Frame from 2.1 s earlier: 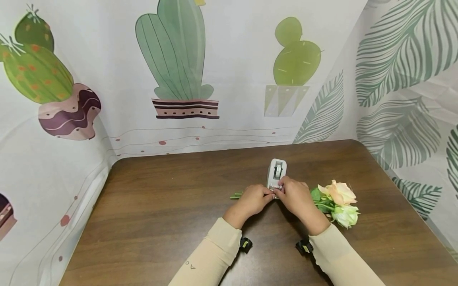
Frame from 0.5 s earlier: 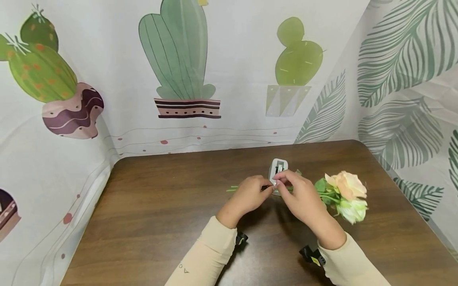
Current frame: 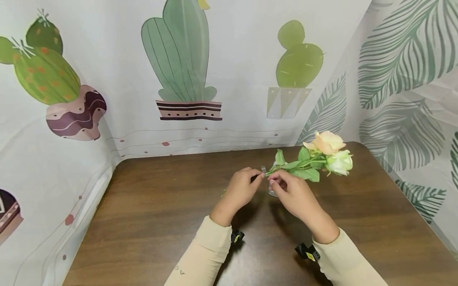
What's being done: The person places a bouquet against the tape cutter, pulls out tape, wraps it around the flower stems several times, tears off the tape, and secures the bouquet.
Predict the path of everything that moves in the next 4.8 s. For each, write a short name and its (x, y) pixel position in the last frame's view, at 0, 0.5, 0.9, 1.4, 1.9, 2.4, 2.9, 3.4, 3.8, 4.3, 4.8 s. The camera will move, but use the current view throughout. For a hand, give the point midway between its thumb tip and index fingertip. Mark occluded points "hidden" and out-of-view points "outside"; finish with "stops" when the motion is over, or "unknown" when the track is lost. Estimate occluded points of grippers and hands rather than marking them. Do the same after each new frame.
bouquet of peach and pale green roses: (301, 164) (289, 145) (285, 137) (290, 134) (289, 134) (290, 135) (289, 134) (290, 134) stops
left hand: (258, 174) (250, 165) (248, 163) (253, 170) (253, 172) (253, 172) (254, 171) (250, 167) (251, 166) stops
right hand: (265, 181) (256, 169) (254, 160) stops

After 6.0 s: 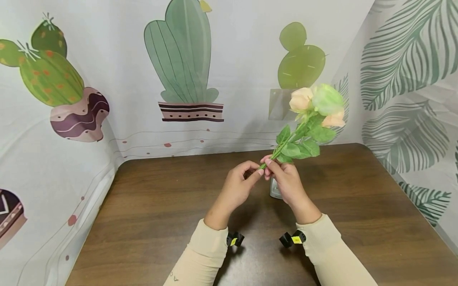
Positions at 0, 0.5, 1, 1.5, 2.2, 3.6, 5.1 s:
bouquet of peach and pale green roses: (296, 134) (298, 136) (296, 134) (292, 134) (260, 149) (239, 175) (239, 185)
left hand: (257, 171) (257, 172) (256, 172) (256, 176) (249, 192) (239, 212) (237, 219)
right hand: (259, 161) (259, 161) (265, 154) (269, 151) (249, 169) (235, 192) (239, 203)

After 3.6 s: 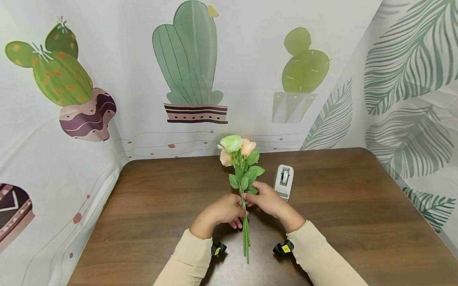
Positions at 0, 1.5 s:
bouquet of peach and pale green roses: (242, 176) (242, 186)
right hand: (238, 194) (242, 204)

